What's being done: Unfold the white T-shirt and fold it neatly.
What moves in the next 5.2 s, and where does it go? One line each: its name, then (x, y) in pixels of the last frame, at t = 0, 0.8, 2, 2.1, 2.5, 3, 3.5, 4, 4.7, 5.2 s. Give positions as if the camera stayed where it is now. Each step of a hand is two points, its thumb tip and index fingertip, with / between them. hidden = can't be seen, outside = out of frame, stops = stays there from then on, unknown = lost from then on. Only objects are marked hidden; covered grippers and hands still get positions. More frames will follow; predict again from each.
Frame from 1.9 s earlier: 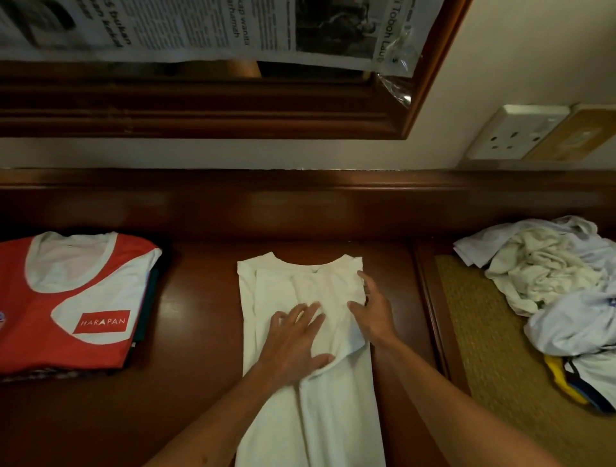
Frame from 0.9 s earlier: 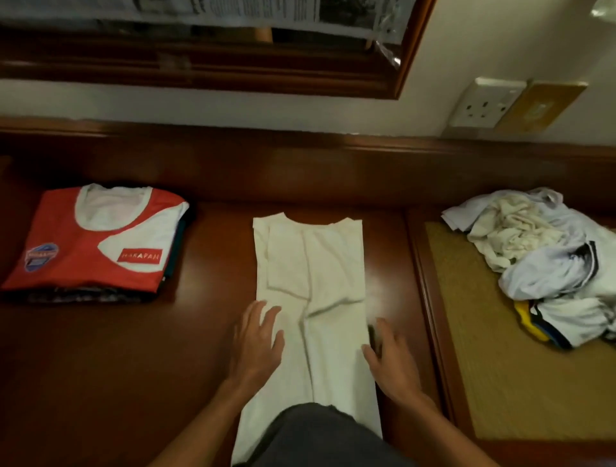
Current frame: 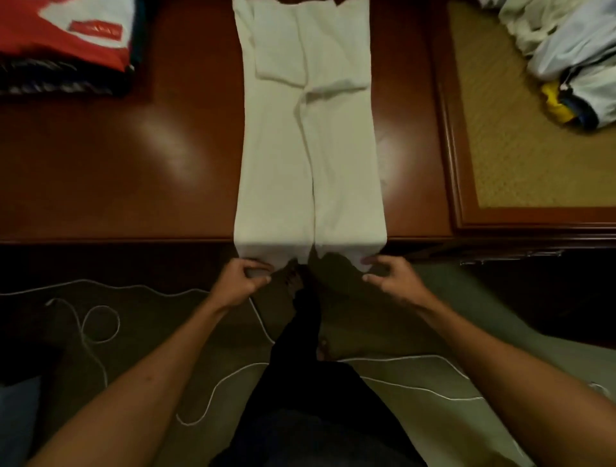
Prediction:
off-white T-shirt: (308, 135) (307, 171) (307, 102) (309, 109) (308, 112) (310, 146) (304, 54) (307, 61) (310, 47) outside
left hand: (267, 282)/(273, 270) (240, 261)/(245, 256) (244, 108)/(248, 112) (245, 112)/(243, 113) (282, 226)/(270, 199) (246, 239)/(257, 225) (217, 31)/(207, 19) (249, 16)/(217, 10) (223, 91)/(232, 92) (220, 48)/(234, 91)
right hand: (363, 279)/(359, 263) (397, 250)/(390, 257) (374, 125)/(383, 120) (372, 131)/(377, 129) (348, 219)/(352, 192) (379, 236)/(371, 223) (399, 39)/(401, 30) outside (240, 55)/(242, 49) outside

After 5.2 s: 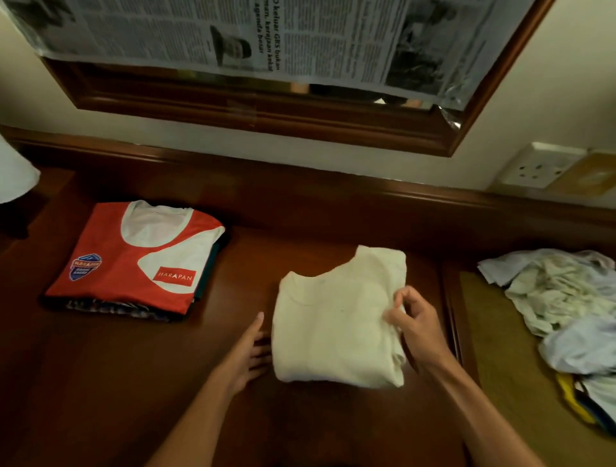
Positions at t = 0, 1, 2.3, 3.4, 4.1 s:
off-white T-shirt: (337, 323) (350, 352) (341, 346) (318, 379) (194, 256)
left hand: (268, 317)/(272, 334) (312, 298)/(295, 292) (313, 343)/(305, 348) (288, 377)/(283, 355) (78, 244)/(82, 204)
right hand: (384, 313)/(394, 312) (426, 328)/(433, 338) (406, 358)/(422, 358) (368, 407)/(377, 376) (160, 254)/(185, 221)

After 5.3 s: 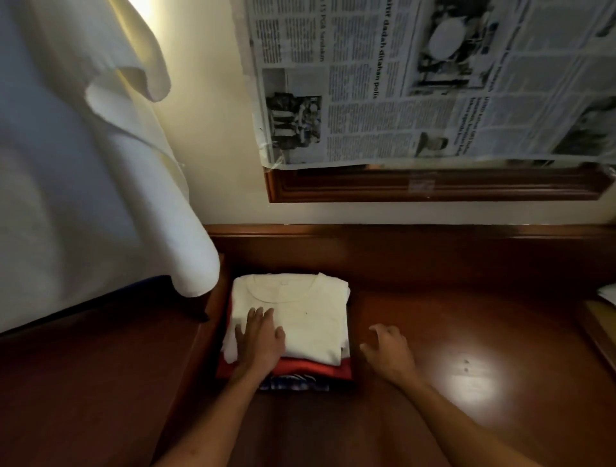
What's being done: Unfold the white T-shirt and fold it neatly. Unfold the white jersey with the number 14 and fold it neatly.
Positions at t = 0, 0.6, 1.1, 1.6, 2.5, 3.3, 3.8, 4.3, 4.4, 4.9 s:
left hand: (278, 324)/(269, 304) (545, 346)/(532, 324) outside outside outside (557, 465)/outside outside outside outside (434, 387)/(443, 400)
right hand: (361, 343)/(370, 326) outside outside outside outside outside (572, 424)/(557, 409) outside outside outside

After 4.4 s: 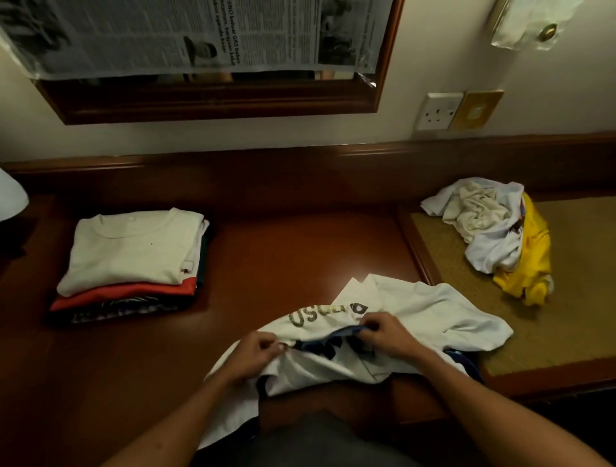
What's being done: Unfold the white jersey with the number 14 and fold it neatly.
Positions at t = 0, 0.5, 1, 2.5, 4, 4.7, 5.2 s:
white number 14 jersey: (346, 342) (313, 354) (335, 348) (363, 394) outside outside outside
left hand: (284, 344)/(282, 356) (243, 282)/(247, 290) (282, 323)/(291, 336) (303, 394)/(306, 394) outside outside outside
right hand: (358, 332)/(359, 335) (365, 328)/(361, 320) (296, 347)/(294, 361) (385, 436)/(385, 434) outside outside outside

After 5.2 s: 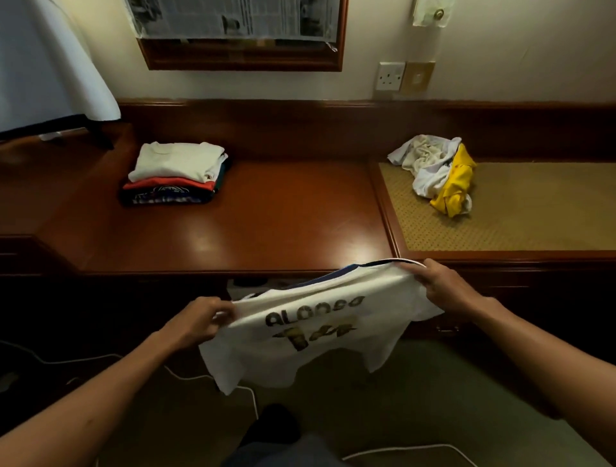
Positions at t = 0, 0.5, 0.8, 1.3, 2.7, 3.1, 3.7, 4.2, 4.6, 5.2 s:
white number 14 jersey: (313, 329) (308, 256) (309, 214) (312, 179) (295, 203) (300, 199) (299, 181) (299, 181) (302, 169) (306, 185)
left hand: (222, 321)/(234, 318) (227, 249)/(236, 229) (219, 184)/(242, 170) (238, 151)/(247, 131) (265, 238)/(258, 228) (279, 203)/(277, 194) (288, 180)/(277, 168) (291, 178)/(277, 160) (306, 173)/(302, 155) (342, 207)/(351, 200)
right hand: (422, 278)/(392, 260) (420, 217)/(406, 216) (402, 184)/(399, 168) (392, 148)/(378, 133) (365, 238)/(369, 230) (369, 210)/(375, 203) (315, 177)/(323, 165) (317, 180)/(326, 162) (353, 171)/(357, 161) (387, 198)/(390, 205)

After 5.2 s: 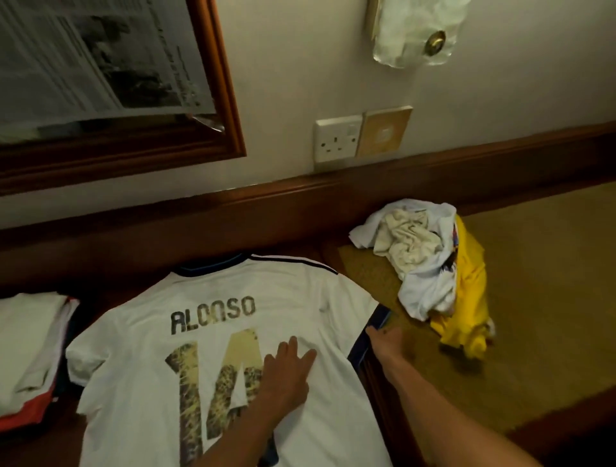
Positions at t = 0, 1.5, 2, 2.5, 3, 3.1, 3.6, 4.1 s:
white number 14 jersey: (226, 380) (342, 298) (342, 298) (301, 287) (250, 375) (243, 388) (236, 427) (223, 437)
bundle of white and yellow clothes: (431, 265) (441, 265) (455, 258) stops
left hand: (298, 376)/(310, 346) (435, 269)/(432, 229) (381, 236)/(386, 231) (396, 265)/(396, 263) (270, 379)/(266, 376) (248, 431)/(238, 420) outside outside
right hand: (365, 325)/(372, 339) (420, 309)/(436, 277) (427, 299)/(433, 281) (403, 316)/(408, 320) (351, 414)/(350, 403) (365, 451)/(357, 429) outside/(356, 444) outside/(243, 438)

